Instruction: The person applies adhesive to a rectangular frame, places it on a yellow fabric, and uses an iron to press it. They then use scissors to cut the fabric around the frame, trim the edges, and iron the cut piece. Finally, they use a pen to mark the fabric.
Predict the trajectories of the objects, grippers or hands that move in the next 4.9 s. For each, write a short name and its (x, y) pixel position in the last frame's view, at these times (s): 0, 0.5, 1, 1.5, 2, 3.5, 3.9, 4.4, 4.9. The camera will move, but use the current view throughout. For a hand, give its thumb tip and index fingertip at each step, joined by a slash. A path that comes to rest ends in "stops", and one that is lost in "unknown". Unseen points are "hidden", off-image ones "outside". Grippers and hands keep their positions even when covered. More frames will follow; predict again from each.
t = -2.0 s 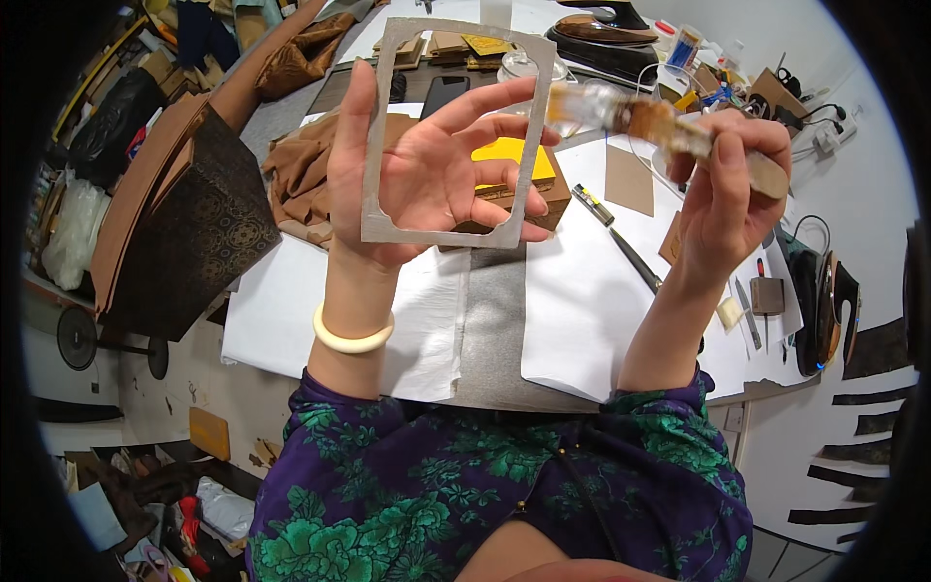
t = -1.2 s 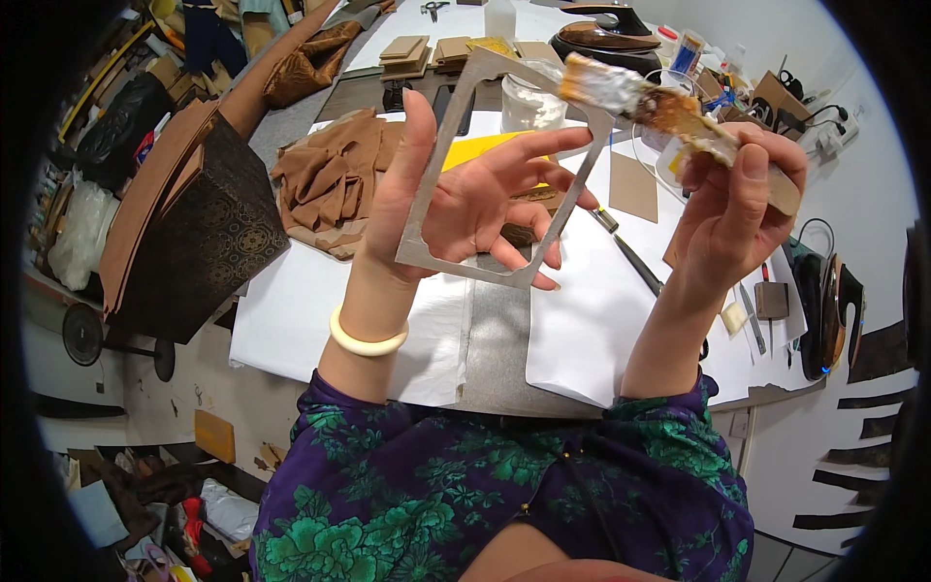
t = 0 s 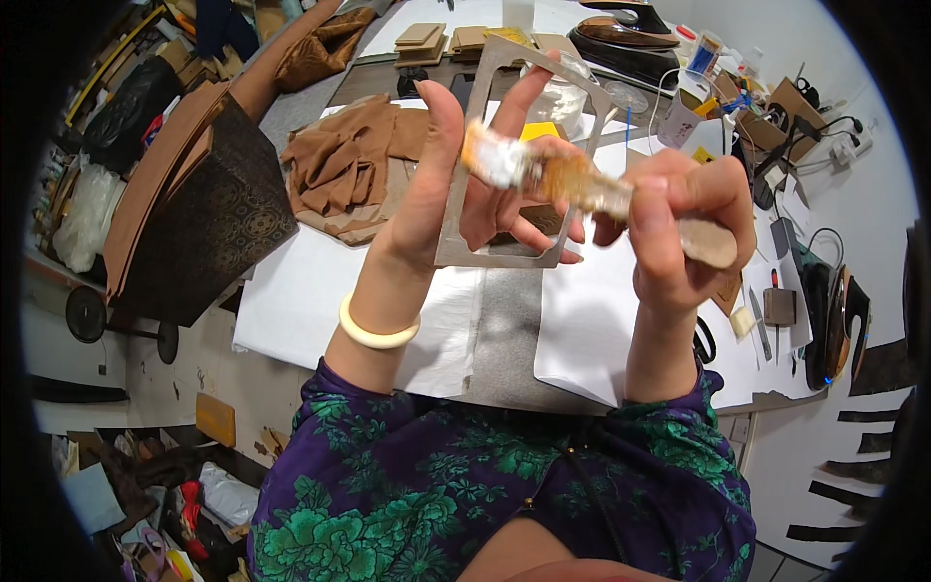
rectangular cardboard frame: (521, 154) (504, 143) (505, 145) (508, 145) (532, 177) (537, 180) (527, 176) (519, 165) (499, 154)
glue brush: (594, 189) (560, 265) (558, 262) (565, 275) (641, 142) (691, 156) (653, 155) (689, 159) (692, 148)
left hand: (390, 81)/(539, 70) (381, 77)/(531, 56) (391, 77)/(538, 62) (391, 81)/(540, 67) (428, 88)/(574, 91) (448, 93)/(582, 102) (428, 89)/(565, 83) (383, 98)/(532, 52) (361, 91)/(520, 37)
right hand: (631, 191)/(665, 186) (583, 255)/(610, 250) (576, 243)/(611, 242) (593, 240)/(626, 249) (679, 156)/(706, 160) (713, 176)/(746, 172) (670, 202)/(731, 208) (703, 200)/(749, 201) (675, 175)/(741, 171)

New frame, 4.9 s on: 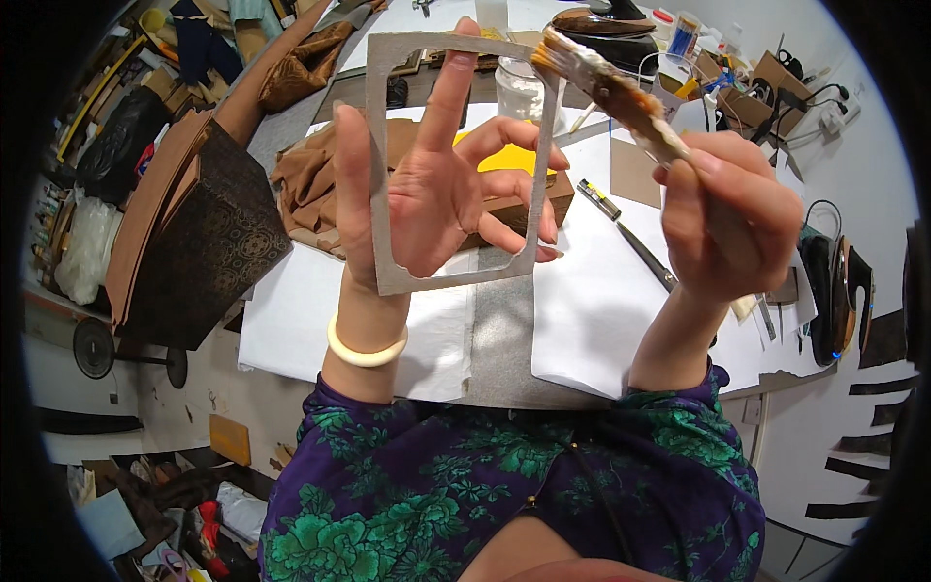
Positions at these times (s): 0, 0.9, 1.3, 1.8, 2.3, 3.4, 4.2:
rectangular cardboard frame: (463, 160) (439, 155) (435, 154) (428, 149) (395, 142) (324, 156) (348, 156)
glue brush: (652, 131) (672, 116) (641, 131) (645, 135) (597, 156) (506, 301) (521, 266)
left hand: (323, 116)/(473, 41) (291, 128)/(446, 28) (287, 135)/(433, 29) (276, 141)/(419, 26) (259, 138)/(393, 26) (209, 196)/(270, 58) (223, 182)/(285, 51)
right hand: (640, 160)/(704, 147) (689, 159)/(735, 143) (691, 167)/(708, 142) (678, 170)/(702, 153) (622, 176)/(651, 152) (520, 305)/(548, 277) (537, 243)/(582, 253)

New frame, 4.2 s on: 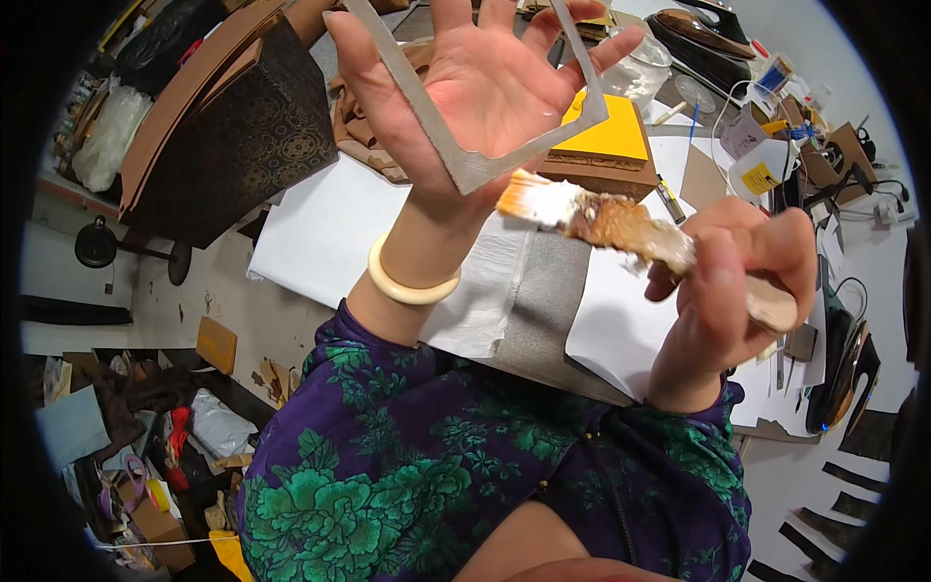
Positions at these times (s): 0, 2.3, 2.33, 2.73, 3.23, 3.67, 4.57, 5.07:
rectangular cardboard frame: (473, 61) (389, 168) (382, 186) (313, 381) (377, 371) (383, 364) (453, 167) (456, 167)
yellow fabric: (230, 556) (230, 556) (230, 556) (230, 556) (230, 556) (230, 556) (254, 564) outside
left hand: (305, 48)/outside (274, 168)/(376, 64) (277, 184)/(378, 82) (256, 388)/(296, 301) (432, 385)/(280, 325) (442, 387)/(343, 324) outside unknown
right hand: (673, 224)/(709, 250) (676, 40)/(688, 26) (676, 41)/(683, 26) (618, 124)/(600, 131) (454, 392)/(313, 334) (463, 338)/(348, 320) (505, 213)/(466, 118) (501, 204)/(466, 113)

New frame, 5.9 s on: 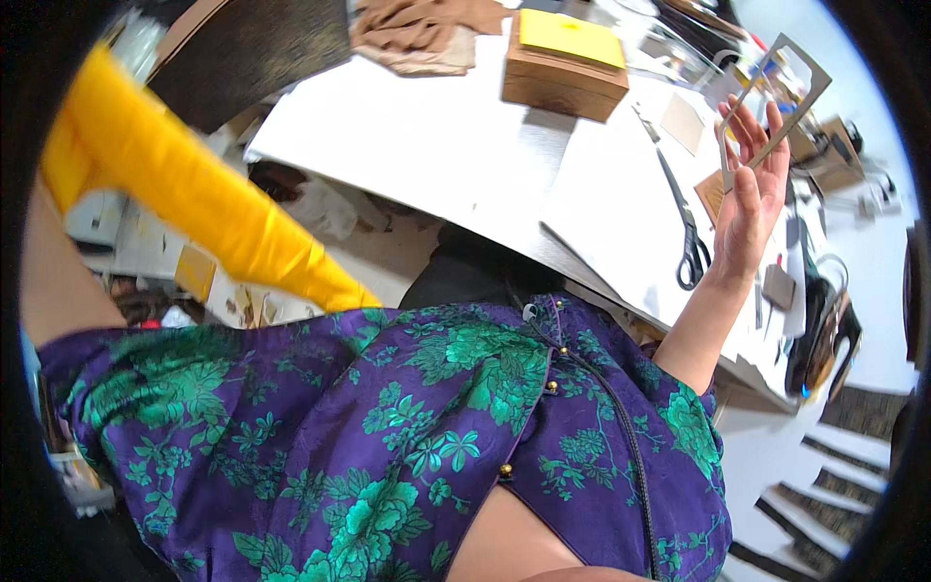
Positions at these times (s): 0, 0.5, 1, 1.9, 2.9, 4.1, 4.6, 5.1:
rectangular cardboard frame: (768, 113) (812, 300) (770, 269) (716, 215) (801, 311) (747, 253) (770, 282) (767, 264)
yellow fabric: (182, 189) (554, 123) (569, 125) (504, 144) (643, 152) (529, 153) (578, 169) (579, 189)
left hand: (298, 253)/(371, 152) (668, 127)/(661, 122) (338, 105)/(330, 107) (559, 133)/(556, 126) (821, 125)/(807, 124) (361, 35)/(358, 26) (568, 250)/(588, 220) (611, 244)/(630, 210)
right hand: (739, 181)/(774, 115) (782, 324)/(810, 291) (751, 306)/(759, 254) (697, 244)/(711, 214) (782, 388)/(784, 262) (748, 294)/(735, 250) (768, 316)/(757, 267) (761, 290)/(755, 255)

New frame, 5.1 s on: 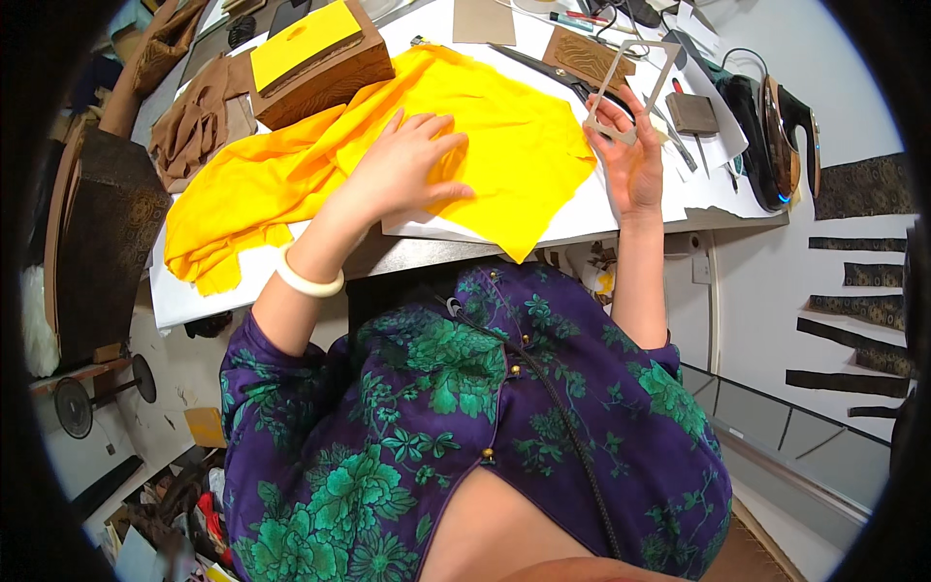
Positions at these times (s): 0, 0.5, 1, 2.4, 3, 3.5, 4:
rectangular cardboard frame: (633, 89) (641, 69) (548, 79) (383, 175) (393, 180) (390, 187) (346, 160)
yellow fabric: (400, 153) (403, 143) (365, 153) stops
brown and black cordless iron: (791, 138) (791, 138) (791, 138) (739, 75) (541, 120) (561, 104) (564, 108)
left hand: (463, 177)/(462, 134) (492, 146)/(492, 83) (543, 170)/(507, 75) (353, 182)/(432, 157) (360, 188)/(441, 160) (359, 197)/(440, 166) (291, 162)/(388, 140)
right hand: (641, 118)/(618, 89) (649, 89)/(635, 72) (551, 160)/(566, 69) (782, 64)/(784, 71) (540, 88)/(563, 68) (568, 71)/(590, 56) (570, 74)/(597, 60)

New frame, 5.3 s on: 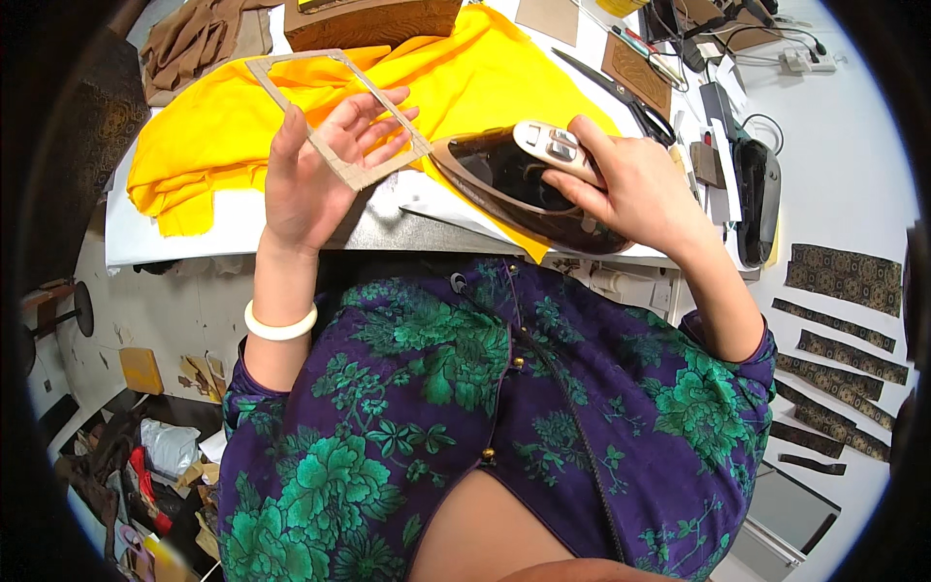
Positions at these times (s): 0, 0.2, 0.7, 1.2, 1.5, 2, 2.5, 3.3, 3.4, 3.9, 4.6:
rectangular cardboard frame: (339, 116) (340, 115) (336, 117) (339, 123) (340, 118) (347, 125) (350, 128) (363, 133) (356, 137) (347, 140) (340, 134)
brown and black cordless iron: (531, 186) (525, 185) (534, 191) (584, 127) (554, 165) (526, 107) (504, 77) (601, 139) (608, 117) (602, 117) (549, 203)
left hand: (276, 101)/(395, 91) (267, 102)/(396, 88) (262, 108)/(393, 91) (270, 112)/(398, 92) (275, 107)/(402, 90) (277, 112)/(411, 95) (276, 118)/(415, 98) (280, 122)/(430, 101) (272, 127)/(429, 102) (258, 138)/(420, 102) (248, 134)/(409, 93)
right hand: (553, 174)/(584, 144) (541, 182)/(568, 142) (555, 183)/(584, 149) (599, 104)/(622, 88) (598, 177)/(592, 124) (545, 92)/(574, 62) (508, 45)/(532, 22) (624, 117)/(650, 110) (626, 87)/(650, 86) (616, 84)/(643, 84) (573, 214)/(609, 176)

